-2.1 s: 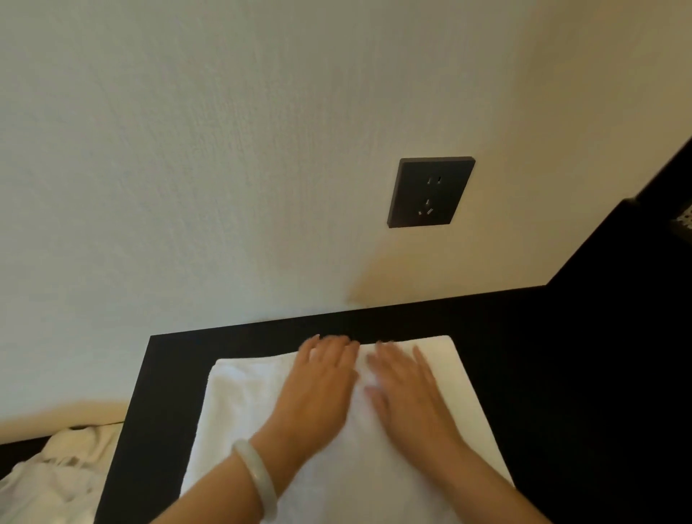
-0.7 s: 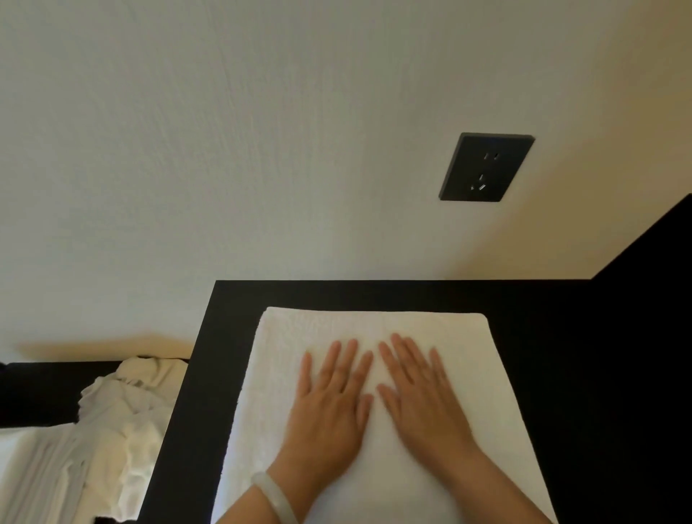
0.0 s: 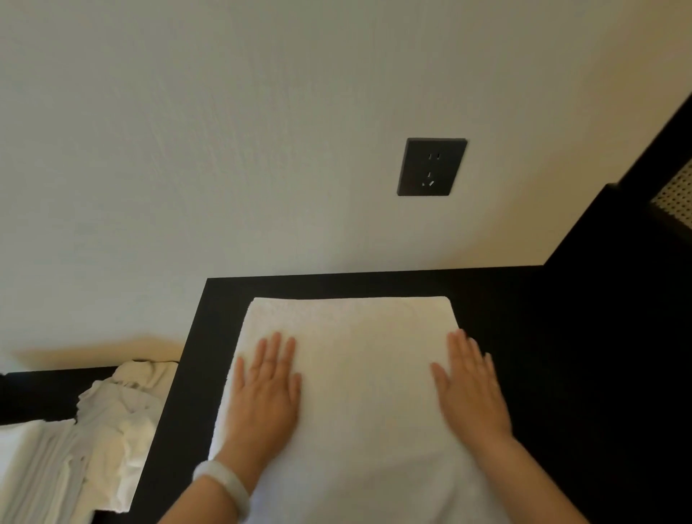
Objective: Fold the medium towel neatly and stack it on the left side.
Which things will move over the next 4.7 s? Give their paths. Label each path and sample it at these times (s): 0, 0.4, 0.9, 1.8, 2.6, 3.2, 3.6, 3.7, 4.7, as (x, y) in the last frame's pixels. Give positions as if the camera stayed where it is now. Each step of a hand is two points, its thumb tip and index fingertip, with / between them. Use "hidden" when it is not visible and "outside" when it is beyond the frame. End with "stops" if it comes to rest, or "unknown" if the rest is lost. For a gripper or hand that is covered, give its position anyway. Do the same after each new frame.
medium white towel: (357, 405) (357, 405) (357, 405) (357, 405) (360, 424) (365, 410) (354, 374) (353, 379) (349, 367)
left hand: (294, 374)/(286, 341) (337, 433)/(338, 393) (339, 513)/(332, 462) outside outside (237, 395)/(238, 411) (260, 323)/(255, 335) (253, 327)/(253, 340) (245, 312)/(244, 311)
right hand: (441, 361)/(458, 334) (365, 417)/(377, 378) (361, 494)/(377, 455) outside outside (462, 419)/(470, 423) (443, 323)/(441, 316) (443, 330)/(440, 325) (436, 300)/(436, 304)

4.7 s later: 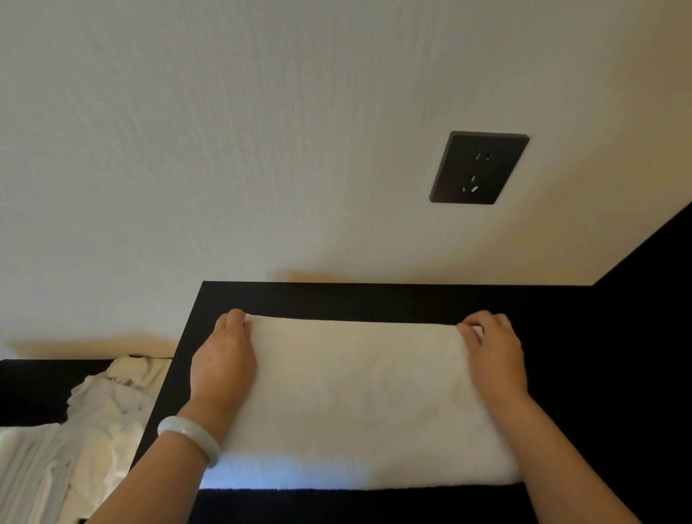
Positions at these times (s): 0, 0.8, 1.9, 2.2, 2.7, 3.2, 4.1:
left hand: (241, 327)/(240, 324) (364, 371)/(361, 337) (362, 373)/(361, 339) (264, 354)/(256, 314) (214, 378)/(207, 356) (200, 442)/(208, 448) (267, 421)/(245, 369)
right hand: (464, 325)/(464, 329) (450, 328)/(469, 297) (378, 393)/(384, 347) (362, 369)/(379, 330) (285, 354)/(277, 315) (219, 376)/(224, 331) (399, 366)/(404, 324)

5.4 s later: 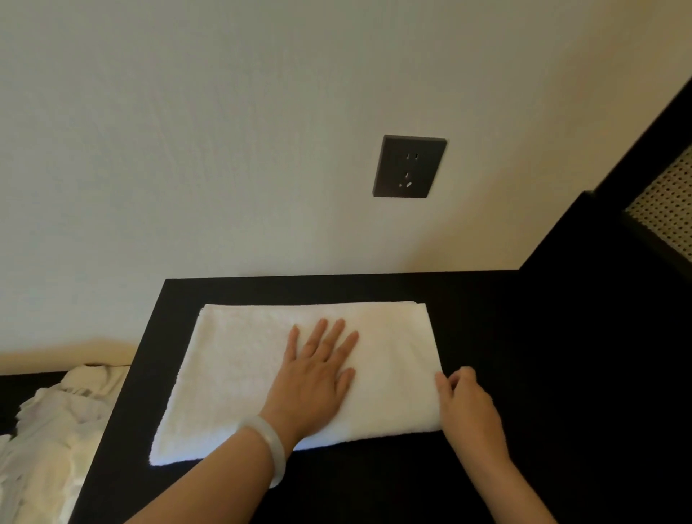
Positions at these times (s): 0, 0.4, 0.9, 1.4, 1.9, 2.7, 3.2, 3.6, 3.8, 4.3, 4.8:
medium white towel: (308, 373) (308, 373) (312, 372) (316, 374) (320, 372) (133, 445) outside outside outside outside outside
left hand: (351, 365)/(355, 329) (351, 367)/(355, 334) (307, 414)/(319, 400) (239, 445)/(251, 443) (185, 371)/(176, 383) outside outside outside outside outside outside
right hand: (439, 371)/(448, 381) (435, 373)/(447, 374) (397, 332)/(418, 331) (403, 335)/(410, 333) (401, 342)/(407, 331) (261, 343)/(260, 328) outside outside outside outside outside

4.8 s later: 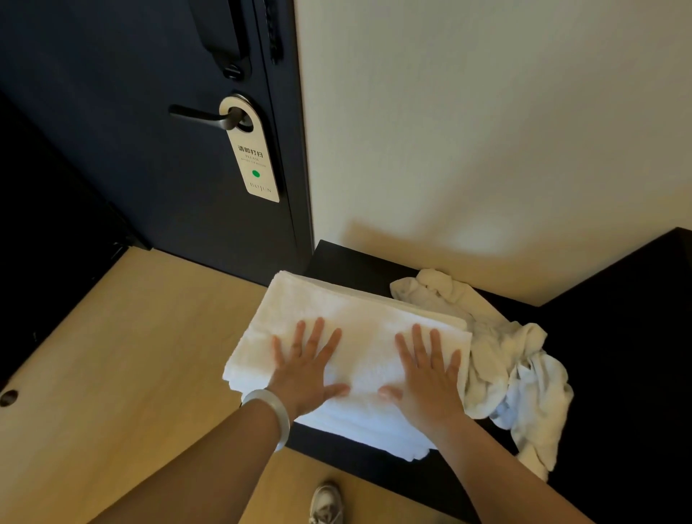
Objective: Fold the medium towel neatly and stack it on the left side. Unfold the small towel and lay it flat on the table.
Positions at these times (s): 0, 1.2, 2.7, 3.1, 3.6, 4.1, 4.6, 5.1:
crumpled white towel pile: (503, 359) (524, 351) outside outside outside outside stops
small frayed white towel: hidden (535, 406) outside outside outside outside outside outside
left hand: (347, 384)/(336, 326) (507, 403)/(511, 395) outside outside outside outside outside outside
right hand: (378, 386)/(403, 327) (519, 394)/(543, 396) outside outside outside outside unknown

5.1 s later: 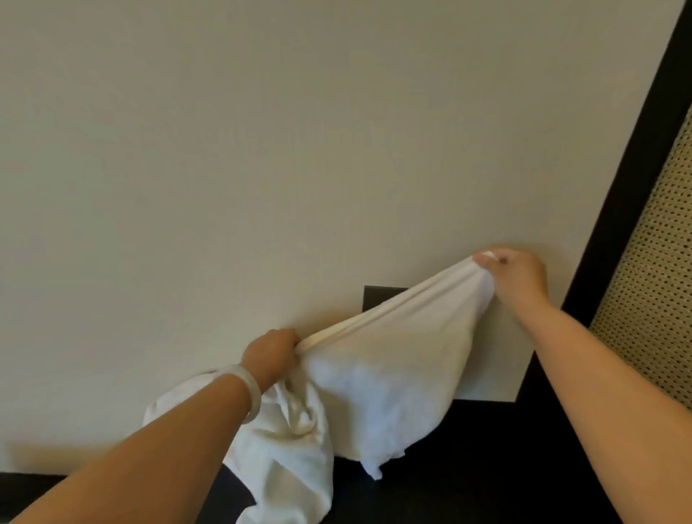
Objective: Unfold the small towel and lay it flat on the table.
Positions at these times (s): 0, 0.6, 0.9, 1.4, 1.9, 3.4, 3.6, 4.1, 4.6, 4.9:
small frayed white towel: (395, 362) (394, 371) (392, 368) (406, 297) (366, 424) (402, 426) (421, 402) (415, 369) (412, 409) (381, 501)
left hand: (293, 355)/(296, 355) (369, 267)/(365, 272) (358, 329)/(353, 332) (392, 312)/(395, 312) (349, 421)/(368, 425) (324, 362)/(321, 363) (337, 320)/(331, 321) (304, 302)/(307, 299) (297, 302)/(309, 292) (285, 421)/(295, 407)
right hand: (475, 257)/(475, 261) (387, 295)/(386, 275) (390, 292)/(394, 293) (413, 206)/(416, 210) (390, 415)/(387, 426) (489, 423)/(489, 400) (520, 400)/(511, 385) (527, 344)/(531, 327) (518, 387)/(527, 377) (488, 497)/(482, 483)

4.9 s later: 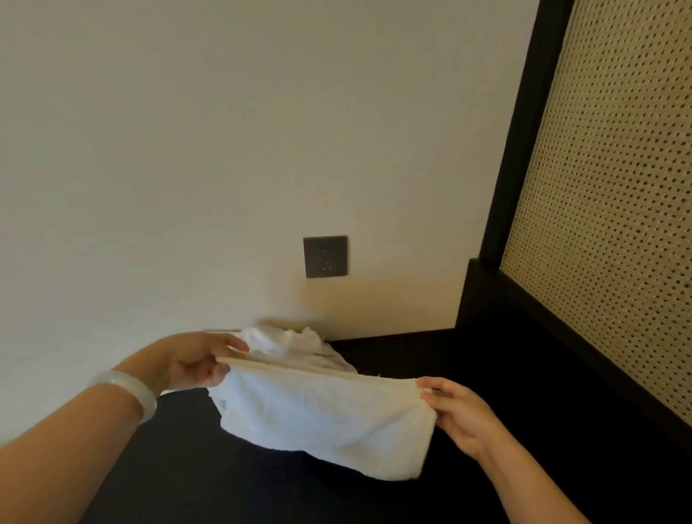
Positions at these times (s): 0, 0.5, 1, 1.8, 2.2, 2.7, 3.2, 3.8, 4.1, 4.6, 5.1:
small frayed white towel: (330, 416) (332, 411) (321, 422) (328, 429) (335, 406) (330, 376) (329, 305) (299, 295) (270, 405) (201, 437) outside
left hand: (234, 366)/(242, 352) (239, 357)/(246, 353) (245, 363)/(254, 361) (235, 381)/(243, 378) (266, 399)/(265, 387) (282, 367)/(280, 361) (218, 255)/(211, 251) (99, 156)/(113, 154) (94, 266)/(103, 270) (17, 474)/(29, 473) outside
right hand: (422, 399)/(416, 389) (424, 385)/(428, 383) (404, 425)/(400, 428) (403, 406)/(396, 399) (386, 379)/(391, 363) (372, 358)/(374, 352) (423, 258)/(426, 251) (437, 189)/(440, 189) (399, 278)/(410, 279) (373, 452)/(376, 450) outside

